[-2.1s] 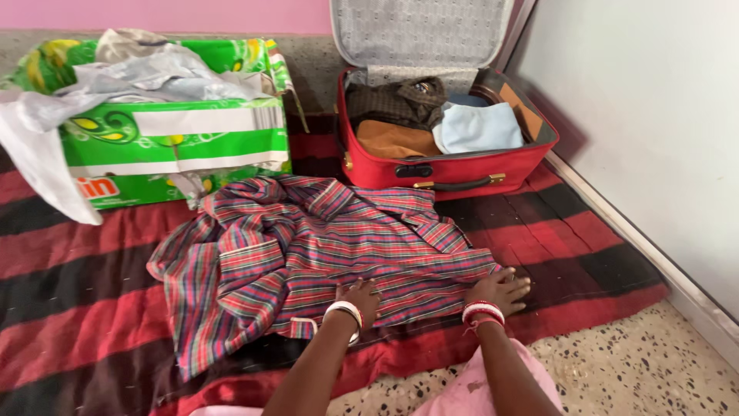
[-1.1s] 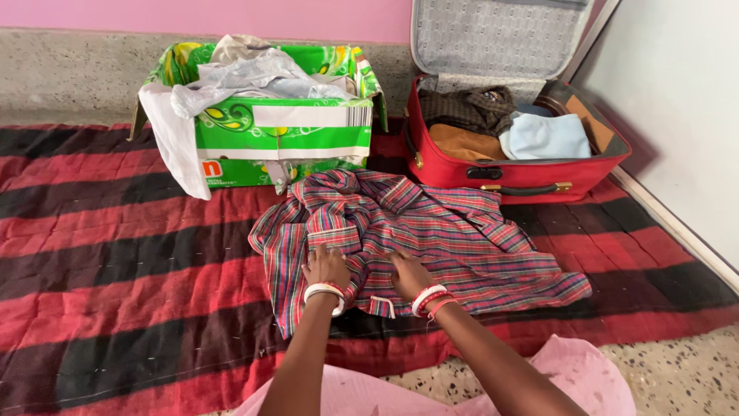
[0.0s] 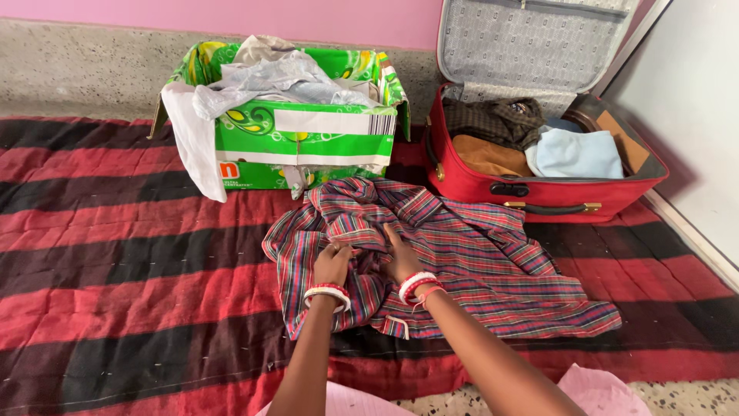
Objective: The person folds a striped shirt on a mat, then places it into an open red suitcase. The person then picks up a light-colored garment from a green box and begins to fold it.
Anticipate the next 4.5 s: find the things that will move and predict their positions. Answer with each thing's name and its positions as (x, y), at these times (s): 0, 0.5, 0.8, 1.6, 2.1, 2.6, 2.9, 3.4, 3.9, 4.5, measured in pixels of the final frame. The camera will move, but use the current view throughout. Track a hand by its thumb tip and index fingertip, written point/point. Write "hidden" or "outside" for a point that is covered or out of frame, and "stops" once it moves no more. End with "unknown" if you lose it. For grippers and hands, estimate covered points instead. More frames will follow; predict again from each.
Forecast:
left hand: (345, 252)/(349, 254) (338, 224)/(332, 218) (344, 263)/(316, 252) (315, 304)/(307, 296) (320, 293)/(313, 284) (325, 286)/(318, 284) (324, 239)/(318, 236) (371, 276)/(366, 266) (416, 293)/(421, 283) (412, 285)/(412, 277)
right hand: (379, 265)/(387, 229) (389, 210)/(395, 185) (397, 258)/(396, 245) (446, 333)/(437, 327) (430, 297)/(423, 297) (381, 289)/(394, 300) (396, 266)/(398, 263) (438, 276)/(436, 265) (501, 296)/(488, 277) (518, 281)/(515, 277)

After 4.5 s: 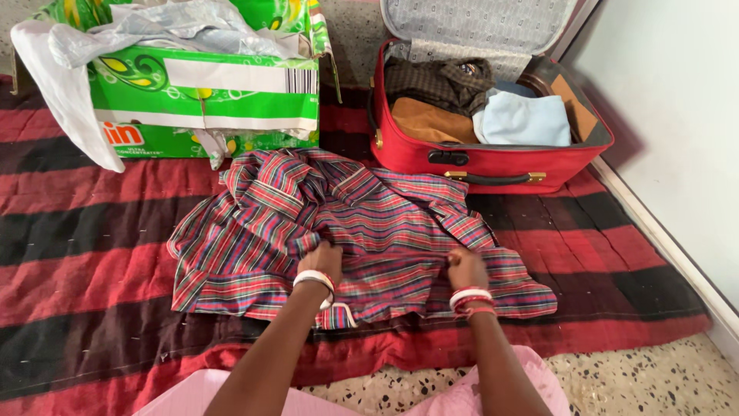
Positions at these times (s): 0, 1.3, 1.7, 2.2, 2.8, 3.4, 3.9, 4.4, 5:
red plaid striped shirt: (346, 245) (348, 247) (348, 252) (352, 258) (355, 257) (355, 258) (346, 264) (339, 269) (338, 272)
left hand: (334, 265)/(336, 256) (346, 317)/(367, 295) (358, 296)/(357, 283) (316, 271)/(315, 242) (276, 254)/(271, 241) (272, 248)/(265, 231) (298, 225)/(280, 191) (286, 225)/(292, 197) (286, 177)/(286, 195)
right hand: (452, 259)/(449, 255) (468, 306)/(451, 297) (450, 289)/(443, 283) (373, 276)/(364, 265) (325, 266)/(321, 254) (296, 222)/(296, 212) (328, 204)/(323, 192) (359, 169)/(351, 176) (298, 221)/(315, 202)

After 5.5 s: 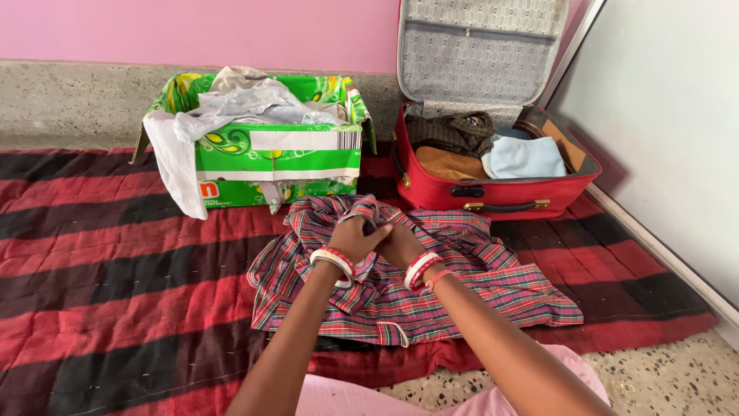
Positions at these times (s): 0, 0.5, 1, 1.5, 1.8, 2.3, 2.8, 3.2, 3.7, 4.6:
left hand: (388, 229)/(367, 234) (351, 236)/(349, 235) (351, 231)/(355, 233) (356, 220)/(348, 232) (353, 216)/(346, 220) (354, 214)/(346, 222) (349, 219)/(342, 221) (352, 226)/(344, 225) (335, 209)/(322, 196) (333, 200)/(315, 220)
right hand: (369, 243)/(373, 241) (405, 222)/(395, 220) (389, 215)/(384, 215) (401, 210)/(396, 203) (394, 211)/(384, 205) (394, 206)/(388, 205) (394, 210)/(387, 207) (397, 207)/(388, 204) (399, 209)/(394, 208) (400, 208)/(397, 209)

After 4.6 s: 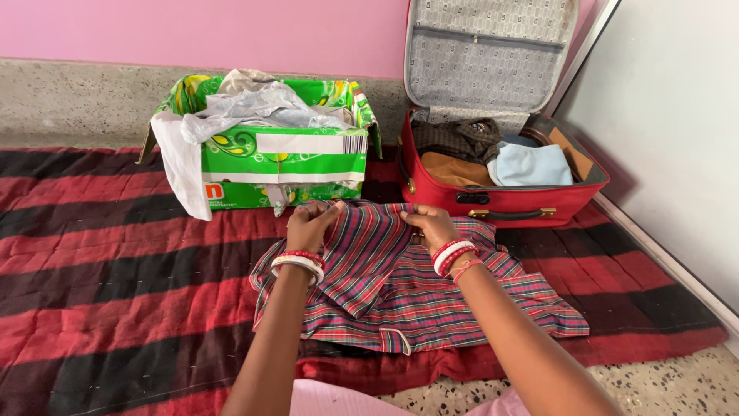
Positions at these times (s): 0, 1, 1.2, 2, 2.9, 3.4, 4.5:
left hand: (337, 203)/(319, 223) (344, 225)/(331, 206) (342, 216)/(337, 220) (346, 238)/(325, 242) (347, 251)/(344, 234) (340, 248)/(310, 242) (306, 297)/(289, 285)
right hand: (404, 212)/(401, 213) (395, 218)/(395, 194) (397, 210)/(396, 191) (383, 237)/(380, 230) (376, 241)/(379, 227) (377, 246)/(378, 231) (376, 304)/(374, 291)

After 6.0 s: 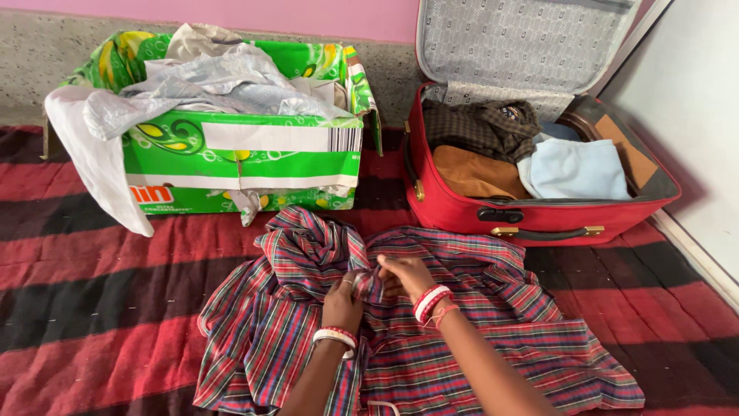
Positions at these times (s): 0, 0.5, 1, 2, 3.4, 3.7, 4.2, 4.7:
red plaid striped shirt: (398, 324) (395, 313) (399, 318) (388, 321) (391, 343) (389, 346) (375, 340) (383, 336)
left hand: (361, 291)/(354, 266) (344, 255)/(349, 262) (360, 275)/(356, 246) (343, 245)/(340, 240) (342, 338)/(338, 326) (373, 357)/(368, 348) (462, 358)/(457, 330) (484, 345)/(477, 314)
right hand: (384, 260)/(384, 276) (382, 263)/(381, 253) (386, 265)/(385, 263) (507, 256)/(511, 250) (538, 350)/(543, 340) (545, 350)/(553, 337) (537, 316)/(558, 318) (575, 315)/(594, 306)

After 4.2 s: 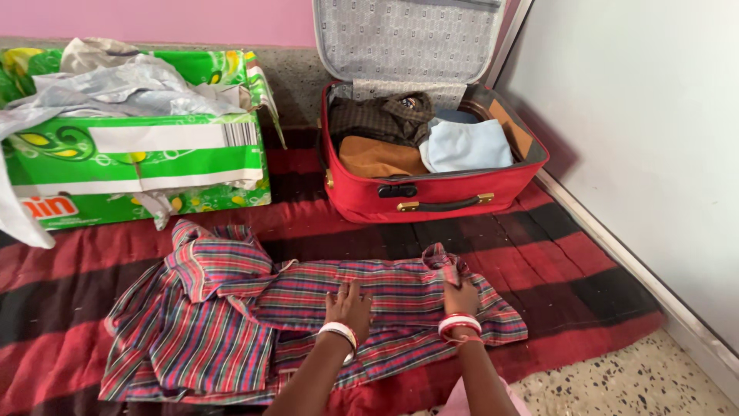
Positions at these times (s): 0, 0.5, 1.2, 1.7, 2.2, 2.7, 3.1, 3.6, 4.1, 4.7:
red plaid striped shirt: (298, 318) (305, 313) (304, 301) (307, 303) (309, 303) (306, 299) (305, 299) (308, 296) (302, 305) (308, 301)
left hand: (371, 318)/(367, 296) (393, 306)/(388, 281) (462, 281)/(444, 266) (453, 266)/(457, 243) (463, 272)/(462, 257) (449, 253)/(459, 240) (444, 251)/(456, 243) (431, 275)/(419, 236) (397, 305)/(381, 272) (391, 298)/(361, 265)
right hand: (445, 277)/(465, 277) (474, 270)/(490, 261) (471, 260)/(466, 266) (487, 250)/(490, 254) (504, 244)/(498, 250) (468, 259)/(473, 259) (452, 268)/(455, 271) (471, 241)/(481, 245) (473, 255)/(503, 267) (469, 241)/(476, 241)

